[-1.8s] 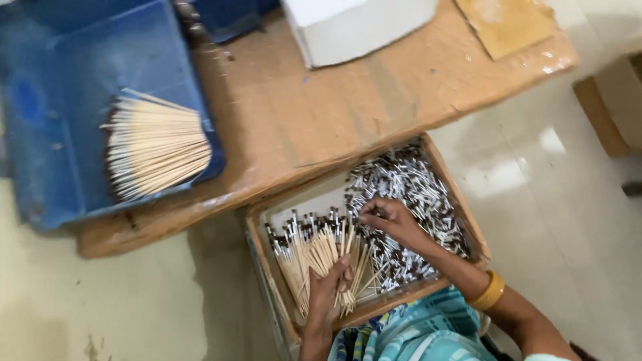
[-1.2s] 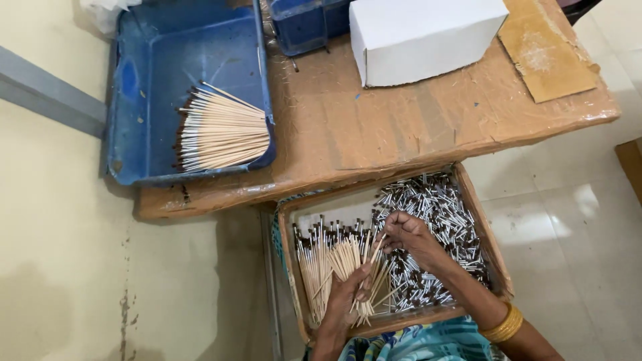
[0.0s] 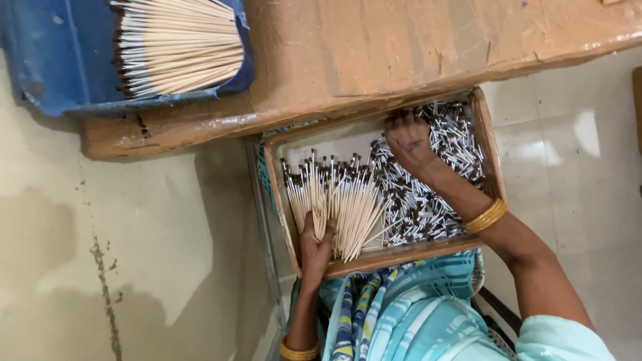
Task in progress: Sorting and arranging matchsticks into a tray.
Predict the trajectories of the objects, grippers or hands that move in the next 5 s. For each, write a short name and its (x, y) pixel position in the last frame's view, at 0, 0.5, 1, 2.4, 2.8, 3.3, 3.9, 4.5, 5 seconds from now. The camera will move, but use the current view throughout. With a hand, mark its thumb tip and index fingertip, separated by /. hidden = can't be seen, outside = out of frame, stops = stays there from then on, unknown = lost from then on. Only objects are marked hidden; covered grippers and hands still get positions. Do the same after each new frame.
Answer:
bundle of wooden sticks: (319, 217) (336, 213) (342, 215) (344, 215) (345, 217) (336, 223) (346, 218) (345, 227) (343, 224)
left hand: (333, 221)/(327, 210) (354, 208)/(355, 201) (363, 212)/(366, 207) (361, 217)/(364, 206) (362, 220)/(366, 217) (349, 230)/(348, 217) (361, 220)/(363, 224) (360, 226)/(367, 225) (342, 233)/(339, 218)
right hand: (395, 139)/(393, 136) (391, 153)/(390, 152) (391, 172)/(390, 175) (388, 169)/(387, 173) (386, 177)/(386, 180) (388, 147)/(384, 133) (385, 170)/(384, 173) (379, 190)/(378, 189) (399, 151)/(393, 140)

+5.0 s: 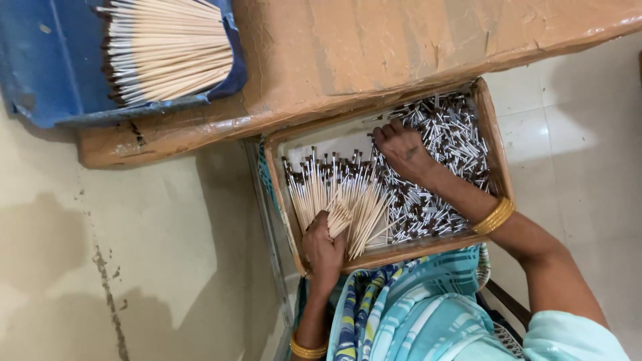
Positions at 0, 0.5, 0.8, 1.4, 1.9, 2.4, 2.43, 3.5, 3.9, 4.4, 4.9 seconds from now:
bundle of wooden sticks: (337, 219) (336, 214) (341, 215) (322, 219) (330, 212) (337, 213) (337, 213) (330, 206) (338, 214) (331, 221) (334, 213)
left hand: (336, 227)/(332, 213) (353, 211)/(357, 207) (358, 210)/(362, 202) (337, 223)/(338, 216) (342, 212)/(345, 204) (354, 211)/(358, 200) (354, 211)/(358, 200) (343, 213)/(345, 203) (355, 213)/(359, 208) (344, 224)/(342, 214) (352, 213)/(355, 213)
right hand: (391, 142)/(384, 132) (380, 151)/(380, 153) (381, 166)/(380, 170) (378, 135)/(371, 124) (385, 132)/(373, 119) (382, 158)/(381, 162) (383, 158)/(381, 162) (369, 142)/(370, 136) (374, 172)/(373, 177) (391, 141)/(381, 126) (377, 157)/(375, 158)

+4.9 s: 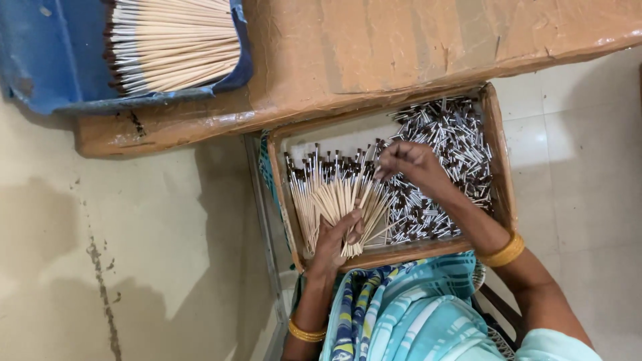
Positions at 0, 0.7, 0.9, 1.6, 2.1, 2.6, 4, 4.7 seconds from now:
bundle of wooden sticks: (339, 212) (347, 216) (345, 213) (329, 218) (344, 210) (333, 219) (355, 218) (345, 214)
left hand: (357, 213)/(360, 212) (362, 216)/(367, 207) (366, 217)/(367, 210) (343, 219)/(320, 207) (364, 212)/(366, 205) (343, 231)/(345, 215) (356, 223)/(358, 206) (361, 211)/(365, 213)
right hand: (385, 157)/(383, 158) (391, 173)/(387, 178) (386, 182)/(385, 187) (398, 132)/(398, 129) (385, 172)/(385, 175) (399, 131)/(395, 122) (393, 154)/(386, 149) (387, 166)/(384, 168)

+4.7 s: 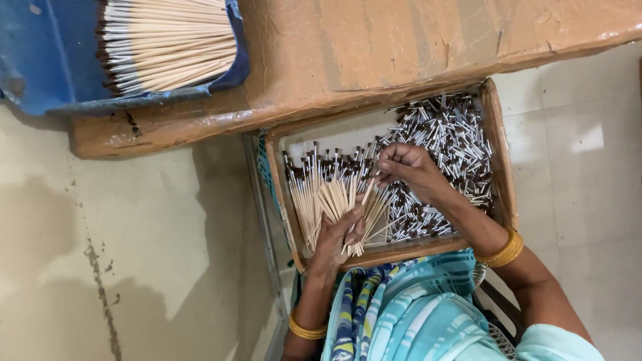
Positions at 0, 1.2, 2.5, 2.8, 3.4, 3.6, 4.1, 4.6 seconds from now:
bundle of wooden sticks: (342, 212) (334, 217) (330, 215) (340, 210) (364, 217) (339, 218) (335, 209) (337, 208)
left hand: (358, 208)/(362, 210) (345, 218)/(346, 209) (341, 222)/(344, 212) (361, 210)/(362, 201) (363, 219)/(363, 205) (342, 223)/(341, 206) (352, 211)/(349, 201) (358, 211)/(361, 202)
right hand: (384, 163)/(380, 165) (400, 128)/(401, 126) (392, 140)/(388, 130) (386, 159)/(383, 161) (376, 175)/(377, 179) (391, 140)/(384, 130) (383, 143)/(382, 140) (374, 174)/(374, 178)

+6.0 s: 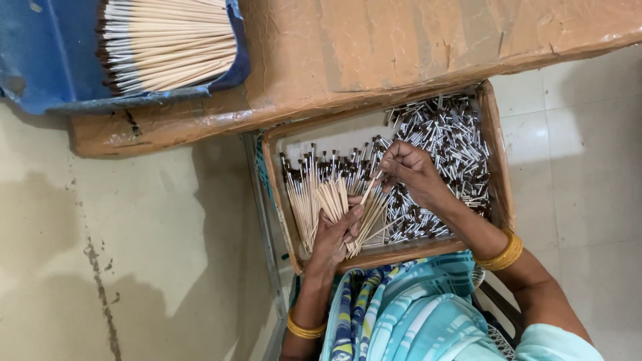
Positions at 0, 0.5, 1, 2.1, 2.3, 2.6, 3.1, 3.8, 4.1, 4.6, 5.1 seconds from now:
bundle of wooden sticks: (336, 209) (350, 217) (324, 213) (345, 211) (351, 213) (341, 217) (310, 222) (344, 211) (356, 219) (325, 217) (341, 216)
left hand: (358, 209)/(362, 198) (363, 216)/(364, 207) (336, 220)/(338, 212) (367, 209)/(371, 200) (364, 216)/(366, 206) (344, 220)/(343, 208) (323, 225)/(325, 219) (360, 211)/(365, 200) (361, 221)/(364, 207) (335, 221)/(339, 215) (361, 220)/(357, 210)
right hand: (388, 160)/(385, 166) (382, 174)/(382, 179) (392, 125)/(385, 113) (387, 173)/(387, 176) (383, 177)/(382, 181) (401, 140)/(398, 127) (386, 139)/(388, 135) (390, 169)/(388, 173) (382, 181)/(378, 185) (378, 134)/(378, 129) (381, 175)/(379, 179)

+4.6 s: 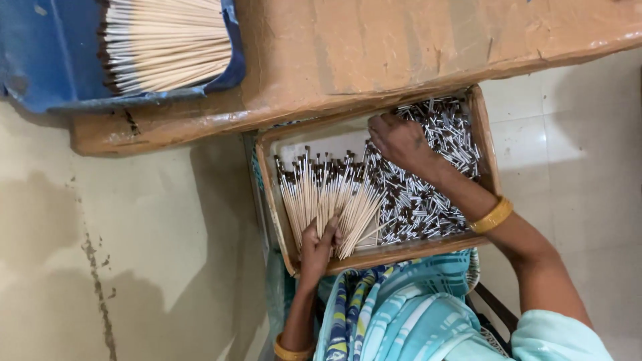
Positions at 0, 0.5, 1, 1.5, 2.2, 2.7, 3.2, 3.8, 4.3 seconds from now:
bundle of wooden sticks: (324, 220) (340, 218) (343, 221) (344, 217) (353, 220) (312, 228) (341, 218) (351, 223) (325, 228)
left hand: (334, 223)/(338, 217) (359, 222)/(356, 212) (361, 225)/(360, 229) (364, 221)/(365, 227) (355, 228)/(352, 213) (324, 226)/(314, 213) (354, 214)/(363, 203) (364, 224)/(364, 217) (337, 231)/(339, 224)
right hand: (376, 137)/(376, 132) (380, 177)/(378, 181) (384, 182)/(382, 186) (377, 186)/(376, 192) (377, 184)/(373, 185) (392, 139)/(381, 129) (384, 168)/(380, 174) (379, 186)/(378, 191) (396, 137)/(390, 119)

